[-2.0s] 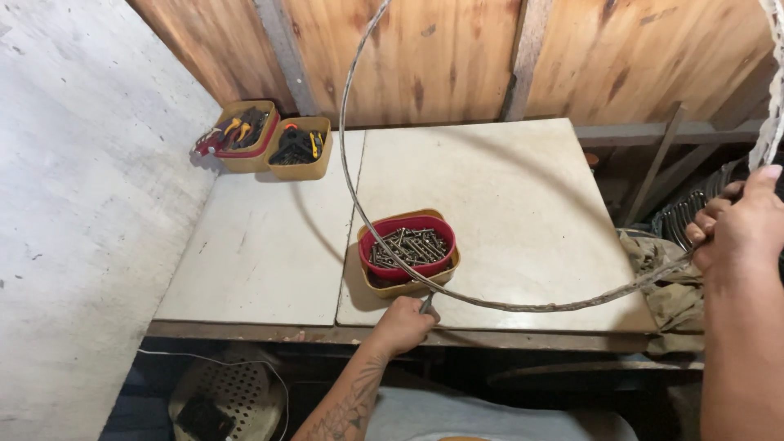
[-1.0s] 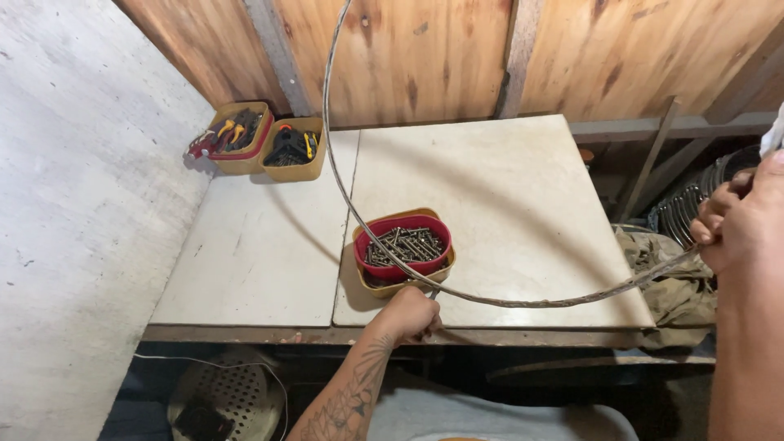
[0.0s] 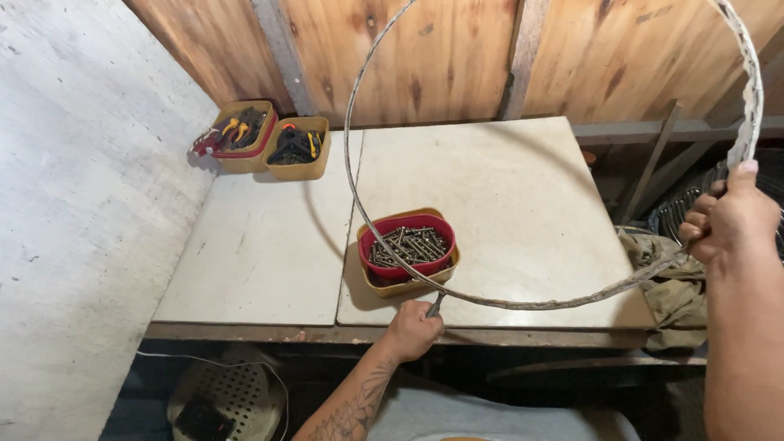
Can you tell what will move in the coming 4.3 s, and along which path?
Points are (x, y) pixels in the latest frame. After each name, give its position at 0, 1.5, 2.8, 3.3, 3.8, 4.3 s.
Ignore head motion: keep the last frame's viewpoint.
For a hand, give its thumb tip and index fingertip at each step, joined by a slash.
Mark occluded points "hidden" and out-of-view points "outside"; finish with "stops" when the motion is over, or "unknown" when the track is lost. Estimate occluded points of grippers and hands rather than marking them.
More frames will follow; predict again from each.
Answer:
left hand: (436, 324)/(420, 326) (444, 320)/(447, 328) (439, 330)/(427, 333) (439, 324)/(437, 330) (438, 327)/(422, 330) (444, 330)/(432, 332)
right hand: (756, 161)/(720, 191) outside/(747, 197) (773, 176)/(727, 205) (774, 179)/(728, 205) (753, 191)/(715, 215) (771, 187)/(724, 211)

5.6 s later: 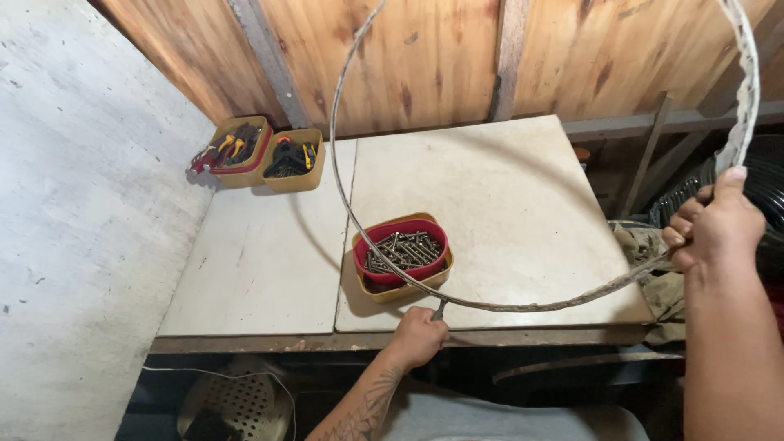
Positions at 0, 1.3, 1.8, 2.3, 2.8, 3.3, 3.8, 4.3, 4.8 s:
left hand: (442, 334)/(431, 339) (452, 338)/(448, 339) (449, 336)/(449, 339) (448, 332)/(449, 339) (450, 334)/(435, 341) (427, 323)/(434, 327) (435, 325)/(431, 333) (437, 322)/(427, 320) (434, 318)/(433, 327)
right hand: (744, 168)/(705, 198) (774, 176)/(723, 204) (757, 192)/(739, 216) (766, 175)/(719, 202) (737, 192)/(701, 218) (750, 170)/(718, 196) (759, 175)/(723, 195) (771, 162)/(741, 184) (768, 180)/(746, 177)

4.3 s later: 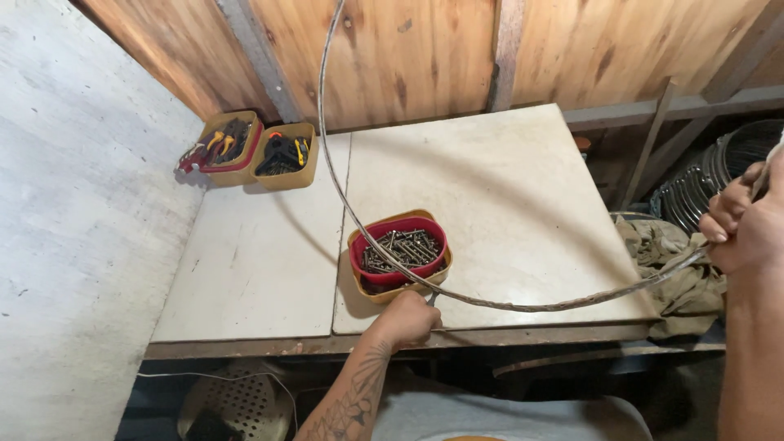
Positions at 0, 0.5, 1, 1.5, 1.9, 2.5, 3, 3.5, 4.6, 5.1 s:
metal pliers: (431, 303) (429, 303) (434, 314) (435, 318) (441, 319) (445, 314) (445, 316) (445, 320) (437, 310) (436, 314)
left hand: (435, 324)/(424, 322) (432, 319)/(431, 329) (437, 330)/(425, 336) (438, 332)/(424, 336) (447, 340)/(432, 337) (450, 337)/(445, 342) (449, 337)/(445, 346) (446, 337)/(435, 344) (439, 331)/(432, 335) (442, 333)/(428, 336)
right hand: (782, 155)/(749, 178) (777, 173)/(754, 170) (783, 152)/(741, 177) (744, 167)/(717, 198) (780, 174)/(736, 197) outside/(758, 197) outside/(761, 198) (744, 177)/(720, 207) (783, 172)/(743, 198) (783, 170)/(740, 193)

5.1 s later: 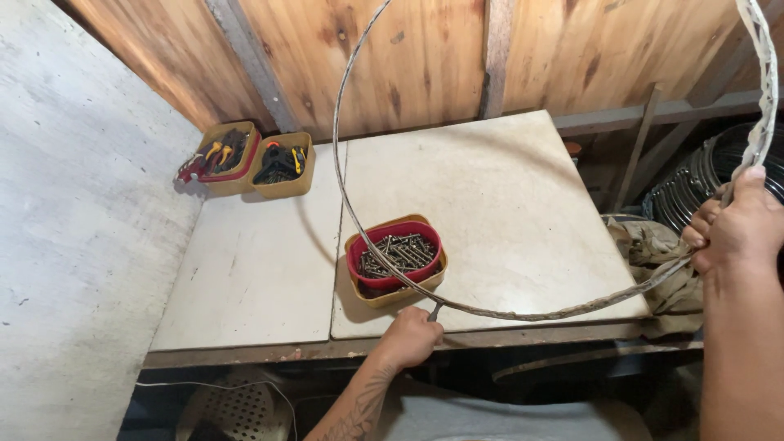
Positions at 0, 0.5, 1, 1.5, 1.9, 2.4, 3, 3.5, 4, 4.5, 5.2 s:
left hand: (438, 335)/(424, 338) (435, 335)/(423, 339) (445, 340)/(431, 340) (445, 335)/(435, 335) (441, 332)/(444, 339) (444, 334)/(441, 342) (445, 337)/(430, 332) (450, 339)/(434, 333) (446, 333)/(451, 343) (449, 337)/(444, 349) (441, 342)/(425, 343)
right hand: (763, 168)/(723, 192) (748, 172)/(723, 202) (756, 169)/(717, 195) (776, 168)/(726, 194) (778, 177)/(740, 202) (746, 171)/(712, 199) (735, 191)/(703, 217) (759, 185)/(721, 209) (781, 185)/(739, 202) (770, 172)/(727, 202) (746, 192)/(711, 217)

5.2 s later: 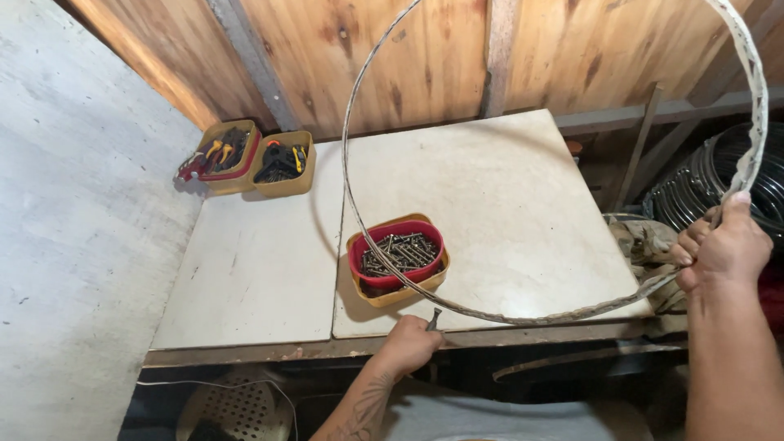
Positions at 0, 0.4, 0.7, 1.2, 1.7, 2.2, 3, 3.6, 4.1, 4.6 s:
left hand: (440, 344)/(424, 345) (433, 333)/(418, 338) (428, 336)/(421, 343) (425, 337)/(411, 340) (428, 334)/(412, 338) (431, 335)/(422, 340) (449, 338)/(435, 337) (443, 336)/(443, 344) (444, 338)/(437, 341) (442, 335)/(445, 347)
right hand: (746, 193)/(711, 218) (760, 187)/(719, 211) (764, 189)/(722, 209) (733, 192)/(705, 221) (729, 193)/(703, 221) (732, 197)/(699, 217) (762, 184)/(714, 211) (777, 196)/(726, 223) (736, 190)/(700, 219) (733, 204)/(695, 225)

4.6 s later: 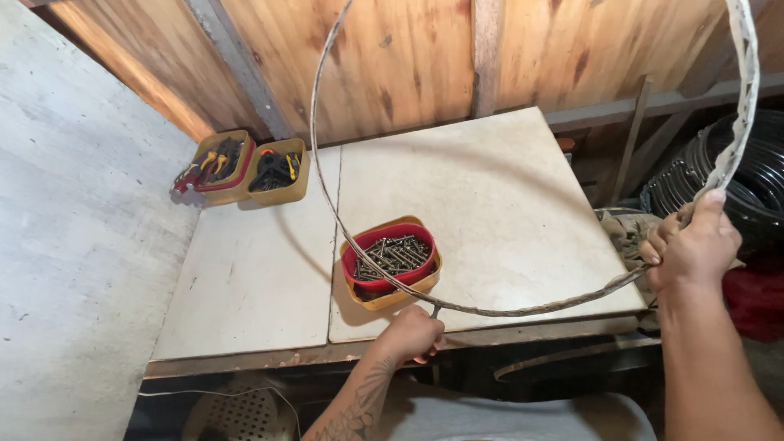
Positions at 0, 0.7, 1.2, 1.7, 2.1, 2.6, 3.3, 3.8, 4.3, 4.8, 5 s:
metal pliers: (434, 316) (434, 316) (433, 319) (433, 322) (419, 318) (422, 324) (426, 314) (429, 323) (428, 324) (414, 318) (416, 313)
left hand: (437, 335)/(441, 347) (436, 340)/(438, 346) (440, 337)/(432, 340) (440, 341)/(424, 343) (432, 331)/(420, 341) (428, 341)/(416, 345) (431, 332)/(428, 333) (432, 342)/(419, 346) (435, 339)/(438, 345) (421, 334)/(412, 341) (421, 333)/(408, 335)
right hand: (721, 193)/(685, 216) (742, 185)/(700, 212) (731, 172)/(693, 203) (684, 191)/(665, 219) (737, 161)/(684, 184) (741, 146)/(703, 179) (757, 153)/(713, 176) (714, 148)/(688, 182) (718, 160)/(693, 192) (738, 143)/(703, 169) (741, 138)/(706, 166)

